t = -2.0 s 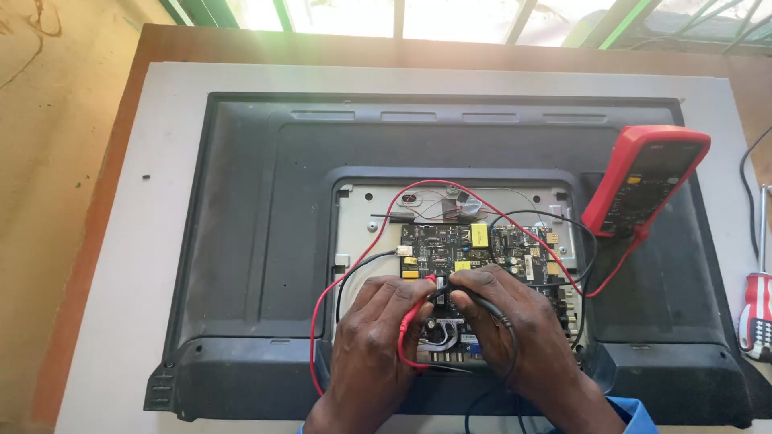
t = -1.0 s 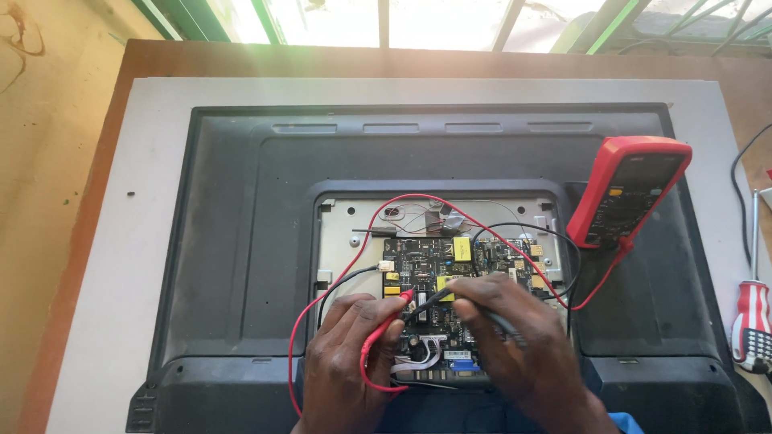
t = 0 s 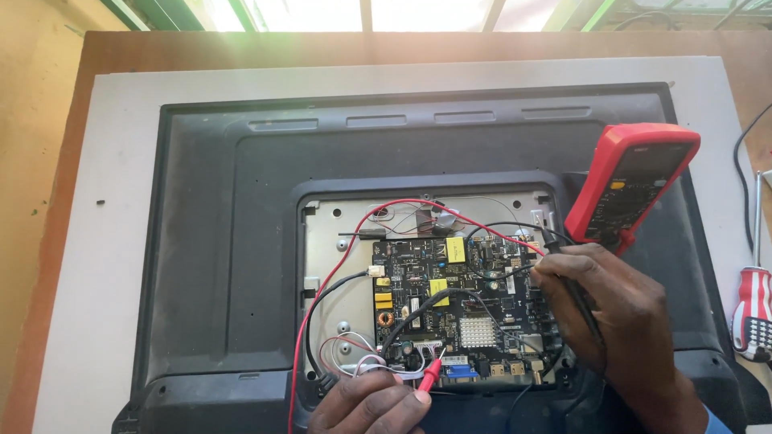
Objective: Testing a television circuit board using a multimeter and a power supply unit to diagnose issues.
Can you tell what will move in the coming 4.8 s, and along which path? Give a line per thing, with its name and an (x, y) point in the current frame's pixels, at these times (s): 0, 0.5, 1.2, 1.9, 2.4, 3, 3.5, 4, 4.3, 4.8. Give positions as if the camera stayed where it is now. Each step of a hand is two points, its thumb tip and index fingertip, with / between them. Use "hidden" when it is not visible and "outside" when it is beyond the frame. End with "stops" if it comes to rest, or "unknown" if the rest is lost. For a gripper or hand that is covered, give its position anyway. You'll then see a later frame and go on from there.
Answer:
red multimeter probe: (426, 383) (429, 373) (441, 370) (459, 364) (454, 364) (447, 393) (441, 382) (455, 349) (479, 316) (458, 293)
black multimeter probe: (569, 280) (655, 279) (535, 343) (612, 290) (585, 321) (571, 399) (551, 403) (543, 398) (540, 393) (531, 403)
left hand: (428, 425)/(425, 391) (424, 399)/(428, 380) (446, 397)/(444, 375) (461, 395)/(464, 370) (453, 395)/(454, 369) (443, 394)/(443, 412) (440, 395)/(442, 388) (461, 382)/(458, 361) (477, 350)/(483, 330) (463, 301)/(464, 286)
right hand: (537, 276)/(541, 273) (633, 272)/(633, 260) (508, 337)/(512, 336) (588, 293)/(589, 275) (568, 323)/(560, 297) (558, 394)/(539, 376) (532, 397)/(520, 375) (530, 393)/(519, 372) (527, 396)/(521, 373) (530, 426)/(515, 384)

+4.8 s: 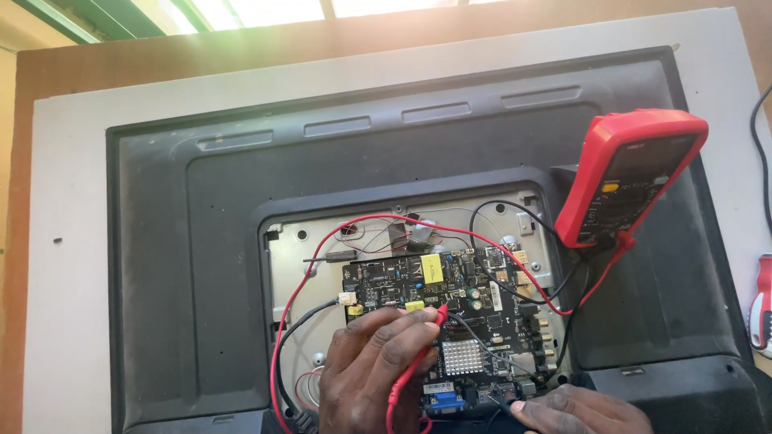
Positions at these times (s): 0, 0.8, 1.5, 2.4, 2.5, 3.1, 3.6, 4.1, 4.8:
red multimeter probe: (427, 338) (425, 333) (420, 342) (420, 339) (419, 341) (419, 344) (423, 341) (424, 341) (409, 378)
left hand: (432, 349)/(434, 327) (432, 335)/(433, 315) (429, 345)/(430, 316) (427, 340)/(429, 312) (422, 338)/(429, 318) (427, 344)/(436, 321) (429, 341)/(436, 320) (428, 341)/(434, 320) (420, 380)/(425, 360)
right hand: outside/(511, 403) outside/(513, 404) outside/(512, 401) (515, 430)/(511, 396) (520, 432)/(511, 398) stops

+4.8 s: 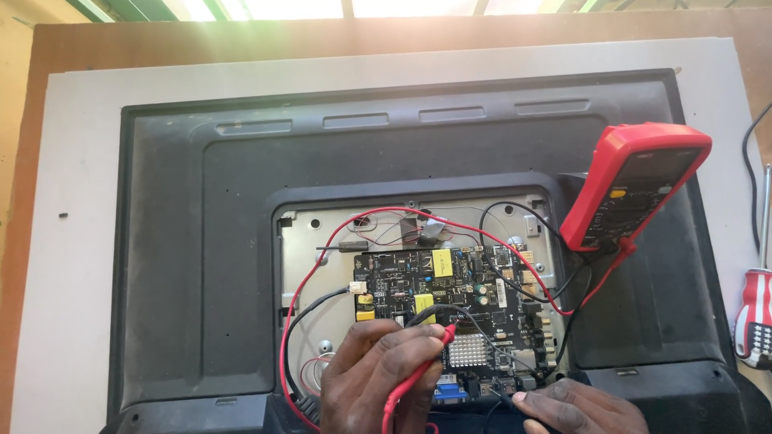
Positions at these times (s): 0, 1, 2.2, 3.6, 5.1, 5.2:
red multimeter probe: (426, 359) (434, 335) (439, 331) (438, 327) (453, 277) (454, 277)
black multimeter probe: (526, 412) (520, 412) (525, 413) (524, 413) (532, 275) (533, 274)
left hand: (438, 360)/(440, 344) (441, 331)/(449, 318) (446, 326)/(452, 312) (445, 324)/(451, 311) (458, 277)/(468, 251) (458, 278)/(469, 252)
right hand: (520, 426)/(511, 392) outside/(515, 397) outside/(512, 393) outside/(512, 395) (511, 274)/(498, 253) (510, 275)/(496, 250)

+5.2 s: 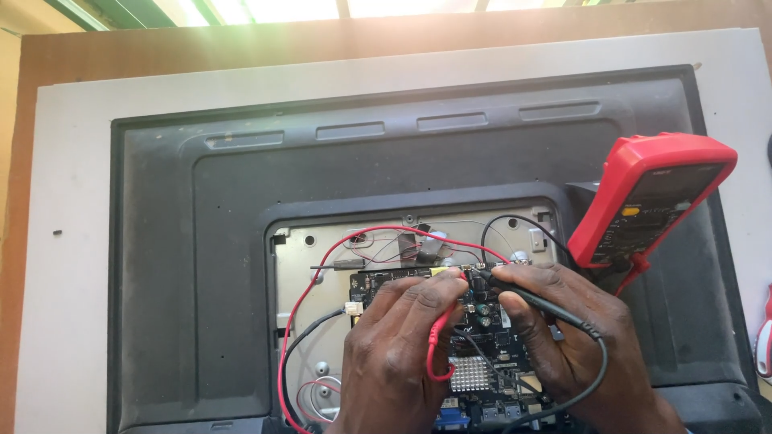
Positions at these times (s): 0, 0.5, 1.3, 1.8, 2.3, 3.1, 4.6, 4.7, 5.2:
red multimeter probe: (448, 309) (448, 309) (451, 314) (446, 313) (449, 345) (464, 362) (468, 373) (469, 373) (477, 375)
black multimeter probe: (534, 300) (532, 303) (527, 310) (531, 301) (566, 331) (536, 361) (535, 373) (535, 367) (532, 365)
left hand: (452, 310)/(464, 281) (454, 308)/(462, 279) (457, 312)/(466, 287) (454, 312)/(461, 289) (457, 343)/(465, 315) (476, 368)/(479, 333) (477, 382)/(479, 347) (476, 377)/(479, 346) (486, 381)/(486, 346)
right hand: (510, 300)/(495, 272) (504, 299)/(492, 279) (502, 302)/(490, 286) (502, 298)/(491, 278) (538, 325)/(524, 292) (511, 347)/(499, 321) (508, 363)/(497, 337) (507, 360)/(498, 333) (507, 360)/(498, 325)

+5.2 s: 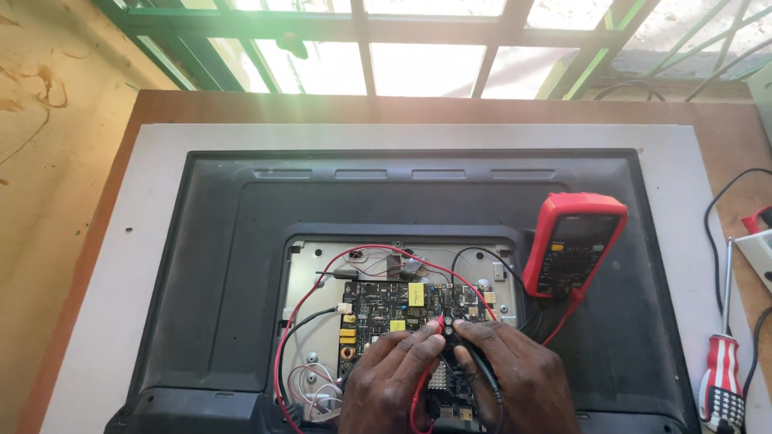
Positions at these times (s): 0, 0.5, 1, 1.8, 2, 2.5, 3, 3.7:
red multimeter probe: (431, 357) (430, 355) (430, 350) (421, 354) (390, 318) (334, 277) (311, 274) (308, 273)
black multimeter probe: (475, 356) (476, 357) (474, 354) (482, 353) (520, 327) (499, 309) stops
left hand: (437, 360)/(441, 336) (444, 358)/(439, 336) (440, 349)/(439, 335) (446, 397)/(437, 337) (422, 415)/(410, 324) (333, 311)/(347, 281) (315, 307)/(335, 283) (413, 302)/(425, 293)
right hand: (458, 352)/(455, 326) (459, 351)/(454, 325) (460, 351)/(455, 324) (466, 350)/(458, 327) (515, 332)/(504, 312) (528, 330)/(516, 309) (442, 284)/(447, 284) (445, 259)/(450, 266)

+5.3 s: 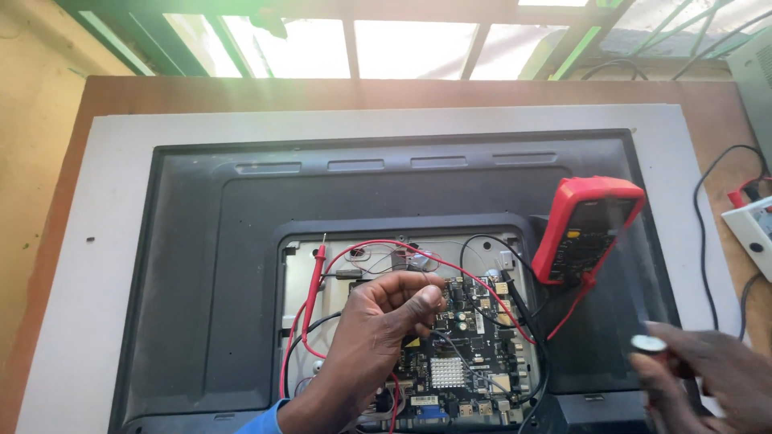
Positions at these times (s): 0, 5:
screwdriver with stars-and-stripes handle: (651, 350) (550, 329)
thin wires with small white connector: (444, 287) (457, 324)
left hand: (438, 289)/(446, 288) (452, 315)/(461, 307)

